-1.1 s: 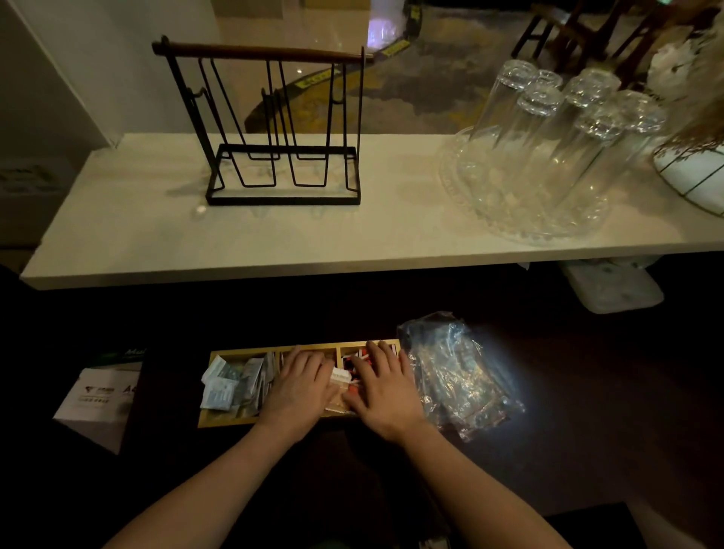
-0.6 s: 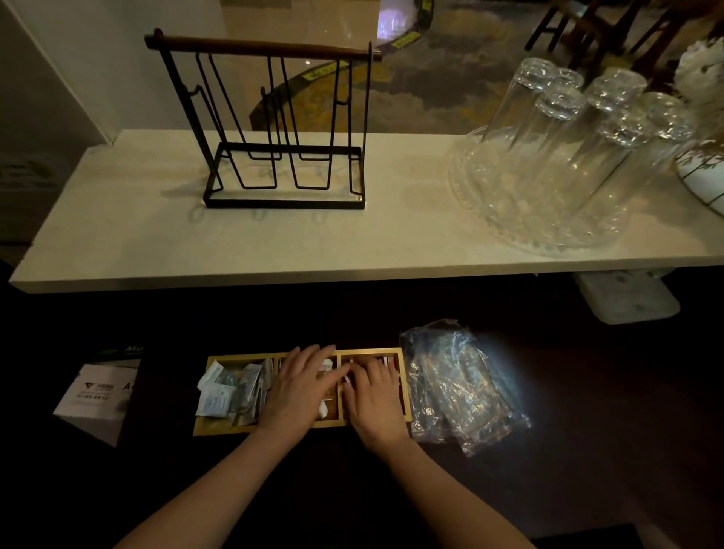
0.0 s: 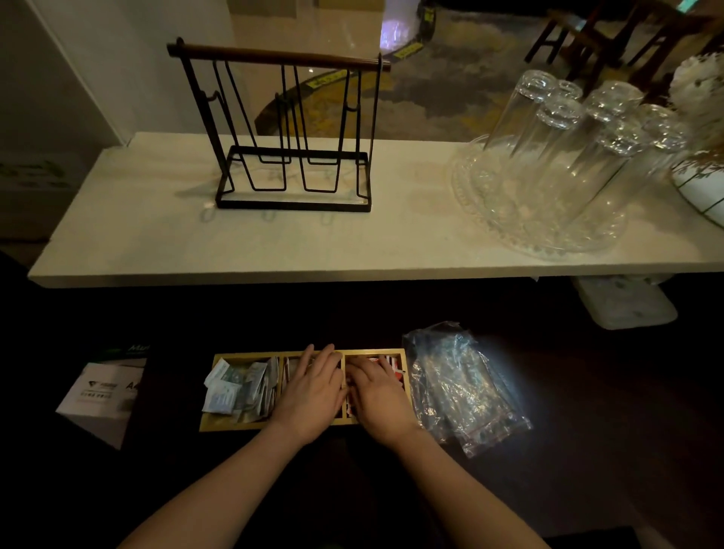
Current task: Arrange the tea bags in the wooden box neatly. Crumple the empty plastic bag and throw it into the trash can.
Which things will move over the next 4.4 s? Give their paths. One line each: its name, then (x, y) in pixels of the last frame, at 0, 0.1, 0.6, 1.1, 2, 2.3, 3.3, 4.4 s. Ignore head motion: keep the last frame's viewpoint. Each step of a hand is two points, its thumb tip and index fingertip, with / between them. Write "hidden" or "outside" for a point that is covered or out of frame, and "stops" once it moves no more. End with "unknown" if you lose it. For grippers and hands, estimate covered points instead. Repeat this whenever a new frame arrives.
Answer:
clear empty plastic bags: (464, 387) (464, 387) (464, 387) (464, 387) (465, 388) (474, 384) (338, 385) (334, 382)
left hand: (343, 392)/(332, 376) (338, 385)/(330, 362) (281, 389)/(275, 354) (264, 399)/(268, 374) (243, 396)/(228, 378) (249, 397)/(237, 376) (272, 353)/(320, 364) (272, 366)/(274, 359)
right hand: (351, 387)/(346, 367) (361, 376)/(355, 357) (376, 378)/(388, 352) (354, 391)/(367, 364) (405, 414)/(433, 368) (461, 392)/(455, 377) (360, 400)/(354, 375) (406, 334)/(393, 320)

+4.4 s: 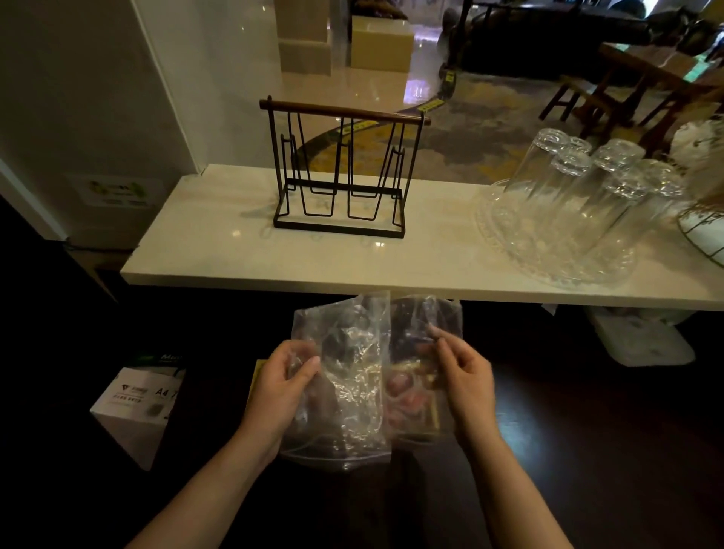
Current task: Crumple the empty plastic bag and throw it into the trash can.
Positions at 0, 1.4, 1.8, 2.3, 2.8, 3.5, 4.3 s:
clear empty plastic bags: (371, 379) (376, 372) (380, 401) (387, 391) (390, 335) (544, 528) outside
left hand: (318, 361)/(321, 354) (347, 357)/(360, 341) (347, 359)/(361, 358) (363, 414)/(363, 405) (369, 369)/(375, 350) (465, 501)/(477, 496) outside/(570, 541)
right hand: (436, 341)/(425, 328) (389, 370)/(391, 347) (404, 389)/(410, 394) (415, 370)/(405, 372) (357, 382)/(359, 383) (513, 543)/outside outside

